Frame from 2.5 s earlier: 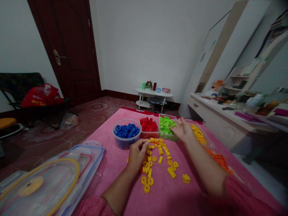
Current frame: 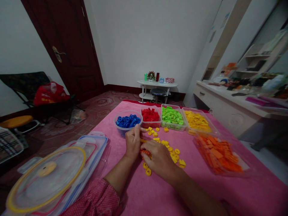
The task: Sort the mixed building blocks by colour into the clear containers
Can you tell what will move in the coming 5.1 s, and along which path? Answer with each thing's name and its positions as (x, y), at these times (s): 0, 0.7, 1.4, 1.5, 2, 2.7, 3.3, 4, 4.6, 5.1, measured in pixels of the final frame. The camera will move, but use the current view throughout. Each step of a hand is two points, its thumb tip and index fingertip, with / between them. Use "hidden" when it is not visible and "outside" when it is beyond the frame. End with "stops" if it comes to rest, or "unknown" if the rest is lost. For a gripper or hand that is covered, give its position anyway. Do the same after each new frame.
flat orange block: (145, 152) (143, 154) (156, 139) (157, 134) (157, 135) hidden hidden hidden hidden hidden
small orange block: hidden hidden hidden hidden hidden hidden (144, 145) (159, 133) hidden hidden
left hand: (138, 125)/(146, 131) (140, 142)/(140, 143) (145, 143)/(147, 142) (152, 136)/(150, 132) (158, 132)/(158, 130) (153, 132)/(155, 134) (142, 144)/(146, 145) (162, 134)/(162, 140) (133, 145)/(134, 143) (151, 134)/(151, 131)
right hand: (145, 152)/(142, 152) (146, 158)/(147, 159) (153, 141)/(153, 143) (154, 137)/(154, 140) (155, 138)/(153, 133) (215, 124)/(215, 128) (160, 146)/(157, 146) (163, 133)/(158, 133) (196, 135)/(194, 134) (167, 135)/(165, 127)

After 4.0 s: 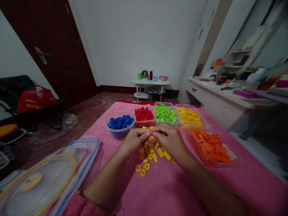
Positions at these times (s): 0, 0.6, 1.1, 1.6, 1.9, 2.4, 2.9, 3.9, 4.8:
handful of yellow blocks: hidden hidden hidden hidden hidden hidden (150, 141) (148, 141) (155, 132)
left hand: (154, 133)/(154, 139) (126, 146)/(128, 143) (145, 134)/(145, 130) (152, 132)/(150, 127) (151, 133)/(153, 129) (150, 143)/(151, 137) (148, 137)/(148, 137) (142, 145)/(146, 143) (151, 127)/(150, 124)
right hand: (155, 132)/(150, 132) (188, 130)/(186, 130) (160, 132)/(159, 125) (154, 133)/(153, 125) (153, 138)/(149, 129) (179, 160)/(172, 149) (159, 139)/(156, 136) (152, 144)/(148, 141) (157, 130)/(156, 133)

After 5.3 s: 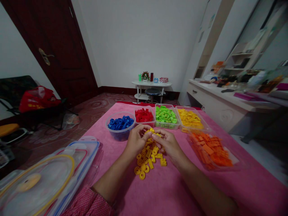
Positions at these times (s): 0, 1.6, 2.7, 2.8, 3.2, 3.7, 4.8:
handful of yellow blocks: hidden hidden (153, 142) (153, 142) (151, 137) (171, 120) hidden
left hand: (152, 133)/(152, 131) (149, 137)/(152, 135) (153, 146)/(153, 143) (153, 145)/(152, 143) (150, 133)/(151, 138) (148, 134)/(150, 143) (142, 129)/(147, 135)

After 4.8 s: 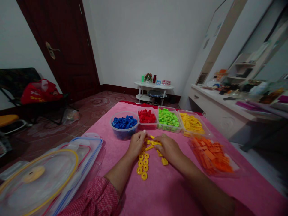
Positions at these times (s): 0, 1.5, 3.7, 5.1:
left hand: (146, 130)/(150, 136) (157, 150)/(156, 144) (150, 140)/(152, 134) (156, 148)/(154, 144)
right hand: (156, 146)/(153, 140) (167, 140)/(164, 137) (179, 114)/(180, 110) (167, 146)/(165, 144)

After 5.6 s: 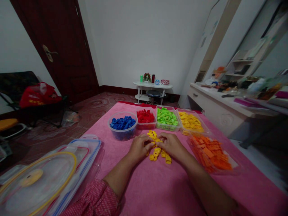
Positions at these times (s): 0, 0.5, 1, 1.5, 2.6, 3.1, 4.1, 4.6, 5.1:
left hand: (154, 144)/(154, 143) (154, 141)/(153, 140) (152, 138)/(153, 140) (142, 130)/(147, 134) (154, 146)/(156, 144) (158, 148)/(159, 145) (154, 142)/(153, 149) (152, 145)/(154, 141) (146, 140)/(149, 139)
right hand: (158, 143)/(156, 140) (152, 139)/(153, 136) unknown

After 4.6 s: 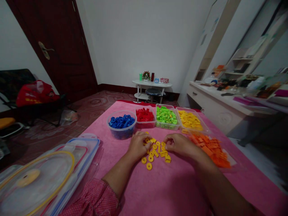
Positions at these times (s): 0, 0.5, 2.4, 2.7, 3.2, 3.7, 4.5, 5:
few small yellow blocks: hidden hidden hidden hidden (164, 144) (157, 140) (172, 145) hidden
left hand: (152, 143)/(153, 140) (146, 139)/(149, 138) (152, 140)/(155, 139) (154, 145)/(156, 140) (151, 143)/(154, 139) (148, 135)/(149, 135) (144, 126)/(148, 130) (149, 140)/(150, 141)

